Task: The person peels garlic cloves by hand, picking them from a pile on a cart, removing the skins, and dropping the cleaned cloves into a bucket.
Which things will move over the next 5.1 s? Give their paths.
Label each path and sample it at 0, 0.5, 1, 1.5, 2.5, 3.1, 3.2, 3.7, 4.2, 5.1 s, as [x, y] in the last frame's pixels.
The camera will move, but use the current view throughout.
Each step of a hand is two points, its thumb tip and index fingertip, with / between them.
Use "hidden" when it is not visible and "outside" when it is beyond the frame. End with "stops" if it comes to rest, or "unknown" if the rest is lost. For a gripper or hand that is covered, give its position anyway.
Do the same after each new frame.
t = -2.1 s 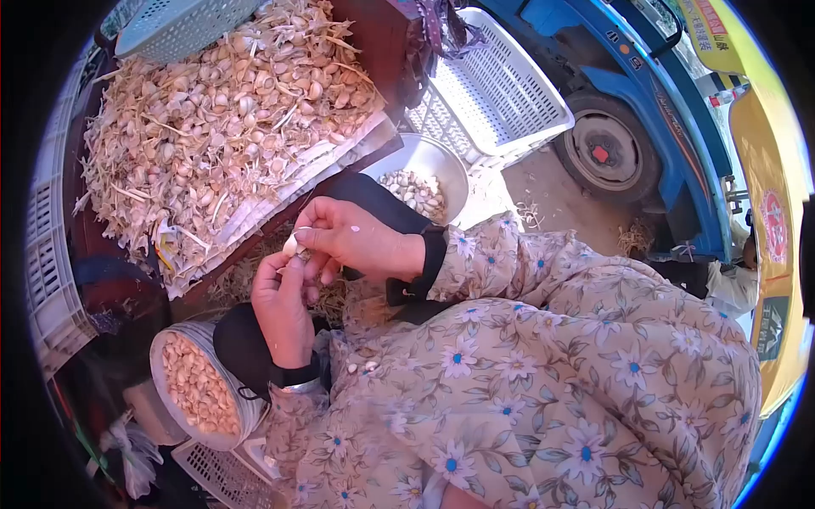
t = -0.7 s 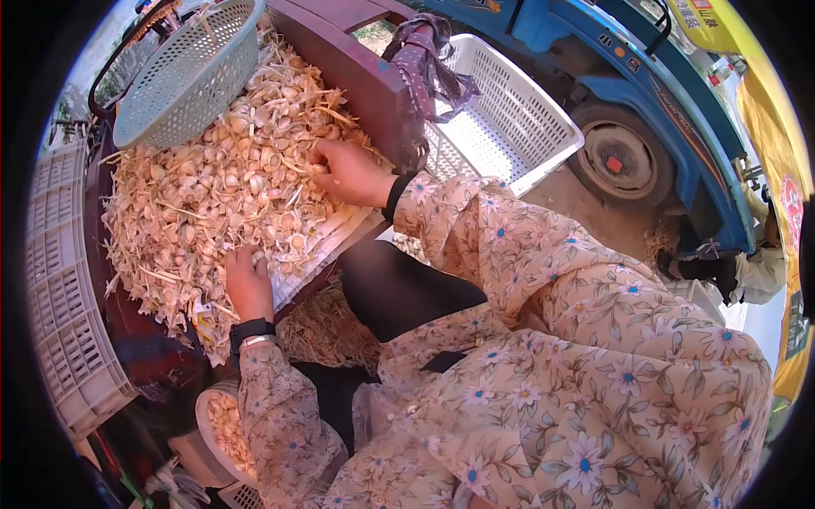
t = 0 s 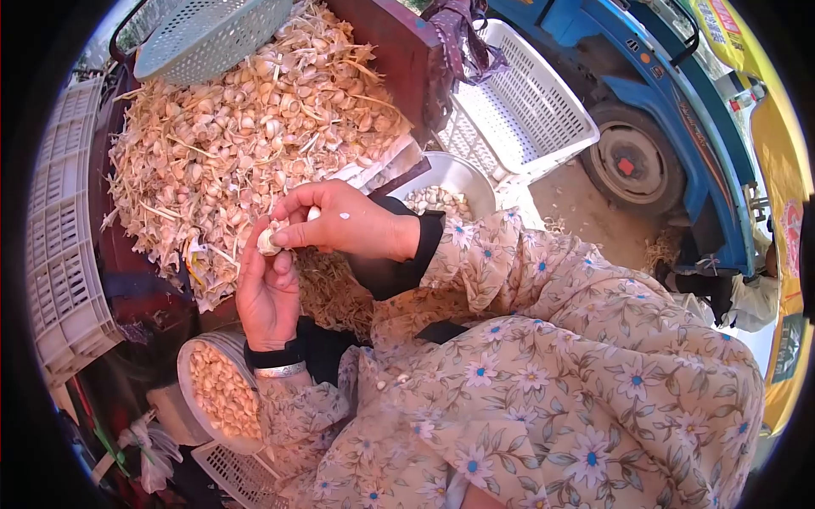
pale garlic clove: [269, 241] [309, 288] [333, 319] [210, 403] hidden hidden hidden hidden hidden hidden
yellowish garlic clove: [313, 214] [331, 253] [351, 291] [355, 302] [338, 410] [320, 412] [320, 415] hidden hidden hidden
plump garlic clove: hidden hidden hidden hidden [330, 383] [308, 385] [308, 394] [295, 330] [310, 324] [326, 333]
left hand: [251, 253]/[263, 217] [298, 288]/[297, 277] [321, 313]/[325, 312] [198, 399]/[203, 400] [359, 408]/[335, 403] [334, 408]/[312, 394] [333, 412]/[314, 401] [241, 398]/[221, 386] [305, 339]/[290, 317] [299, 351]/[295, 344]
right hand: [280, 241]/[278, 226] [327, 295]/[328, 283] [339, 324]/[344, 316] [341, 326]/[324, 317] [338, 419]/[339, 402] [314, 408]/[310, 388] [315, 415]/[309, 394] [285, 318]/[277, 319] [317, 334]/[283, 293] [332, 341]/[317, 335]

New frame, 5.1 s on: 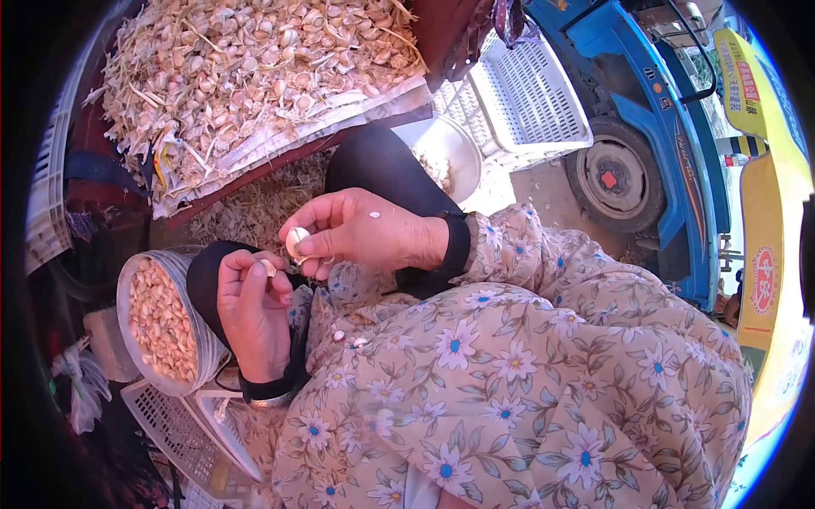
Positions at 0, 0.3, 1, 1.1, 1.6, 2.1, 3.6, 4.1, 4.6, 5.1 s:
plump garlic clove: [297, 242] [304, 263] [218, 267] [223, 452] outside hidden hidden hidden hidden hidden
left hand: [258, 261]/[256, 251] [297, 263]/[297, 240] [203, 268]/[224, 229] [219, 476]/[226, 383] unknown
right hand: [302, 252]/[285, 243] [310, 266]/[301, 252] [307, 222]/[292, 199] [304, 190]/[290, 168] [278, 86]/[281, 84] [270, 73]/[276, 62] [281, 158]/[271, 136] [272, 104]/[270, 102] [259, 99]/[257, 96] [239, 82]/[240, 78]

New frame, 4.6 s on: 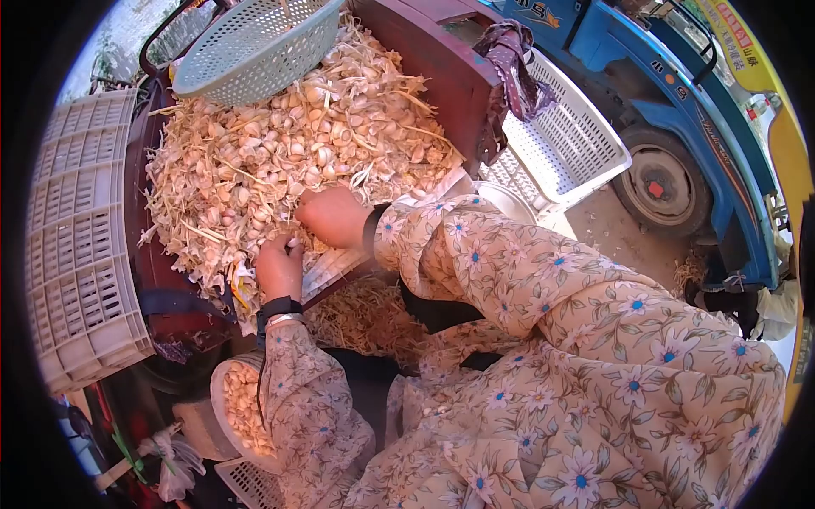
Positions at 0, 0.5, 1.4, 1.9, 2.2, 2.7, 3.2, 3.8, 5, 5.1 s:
tan garlic clove: hidden hidden hidden hidden hidden hidden [292, 242] [284, 244] [285, 279] [283, 278]
left hand: [299, 249]/[290, 240] [247, 263]/[257, 259] [269, 278]/[292, 272] [278, 268]/[268, 257] [285, 268]/[273, 261] [281, 263]/[274, 259] [297, 267]/[279, 267] [213, 414]/[195, 405] [267, 274]/[272, 274] [264, 275]/[270, 276]
right hand: [316, 224]/[313, 221] [293, 217]/[292, 211] [261, 254]/[261, 248] [305, 251]/[300, 245] [306, 257]/[299, 246] [305, 258]/[296, 251] [298, 246]/[290, 235] [281, 252]/[279, 240] [282, 265]/[276, 263] [278, 263]/[273, 260]

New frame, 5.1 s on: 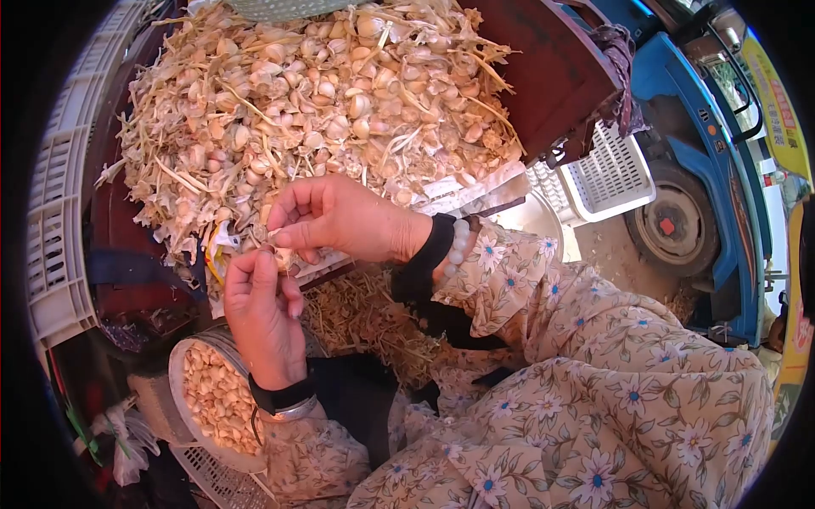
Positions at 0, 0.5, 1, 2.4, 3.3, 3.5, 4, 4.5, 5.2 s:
tan garlic clove: [284, 260] [268, 264] hidden [252, 253] [253, 263] [256, 261] [165, 322] hidden hidden
cream garlic clove: hidden [295, 195] [290, 206] hidden [270, 232] [276, 232] [276, 214] [245, 277] [316, 378]
left hand: [257, 252]/[265, 254] [237, 263]/[254, 250] outside [251, 256]/[257, 248] [259, 245]/[258, 232] [265, 240]/[266, 231] [158, 326]/[158, 316] [185, 382]/[179, 362] [325, 382]/[307, 355]
right hand: [282, 238]/[273, 231] [303, 180]/[289, 177] [303, 191]/[293, 192] [278, 246]/[276, 239] [288, 244]/[269, 224] [289, 242]/[279, 225] [280, 231]/[269, 208] [254, 289]/[242, 271] [322, 384]/[339, 373]

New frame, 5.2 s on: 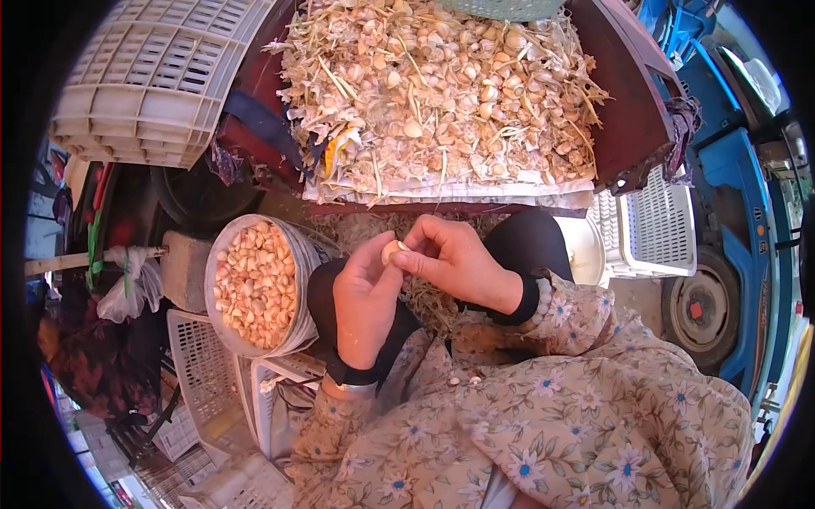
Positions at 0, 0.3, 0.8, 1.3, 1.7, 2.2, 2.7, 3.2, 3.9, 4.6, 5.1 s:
cream garlic clove: [393, 252] [412, 293] [436, 317] [245, 277] hidden hidden hidden hidden hidden hidden hidden
large garlic clove: hidden hidden hidden hidden hidden [447, 251] [506, 416] [459, 410] [387, 395] [377, 295] hidden
white garlic clove: hidden hidden hidden hidden hidden hidden hidden hidden [489, 110] [435, 263] [410, 278]
left hand: [400, 257]/[393, 235] [418, 298]/[423, 278] [438, 317]/[443, 287] [249, 274]/[236, 256] [370, 201]/[361, 182] [452, 250]/[452, 232] [495, 441]/[530, 362] outside [345, 401]/[420, 355] [365, 290]/[385, 262] [285, 291]/[271, 271]
right hand: [400, 254]/[414, 257] [420, 287]/[433, 291] [443, 283]/[447, 285] [425, 138]/[417, 125] [418, 132]/[420, 122] [460, 243]/[462, 244] [484, 218]/[472, 213] [499, 110]/[499, 104] [490, 118]/[493, 104] [424, 290]/[415, 264] [409, 295]/[395, 274]

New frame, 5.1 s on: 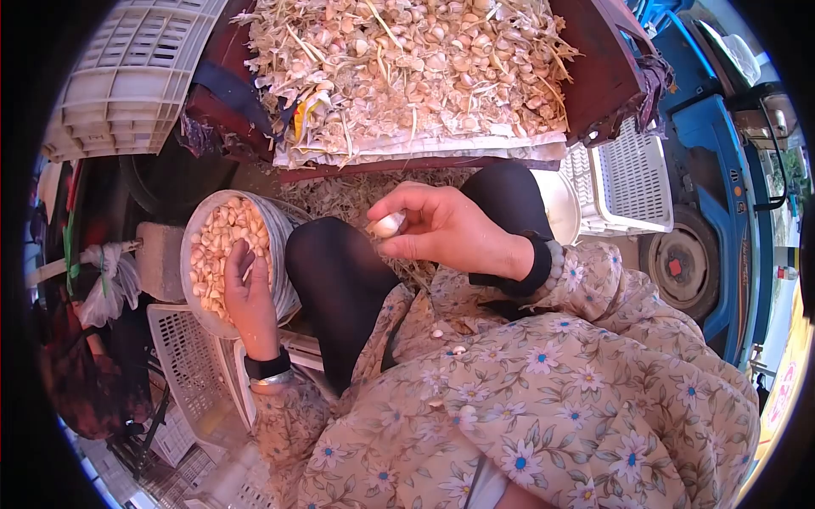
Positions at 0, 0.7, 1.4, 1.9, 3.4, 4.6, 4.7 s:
white garlic clove: [387, 225] [391, 241] hidden hidden hidden hidden hidden
left hand: [260, 258]/[244, 240] [388, 245]/[392, 232] [217, 259]/[201, 246] [404, 138]/[406, 126] [219, 279]/[208, 275] [424, 159]/[413, 134] [420, 168]/[410, 141]
right hand: [387, 243]/[372, 222] [417, 281]/[423, 272] [473, 80]/[473, 67] [453, 99]/[452, 79] [441, 64]/[444, 59] [439, 165]/[427, 135] [438, 176]/[427, 144]

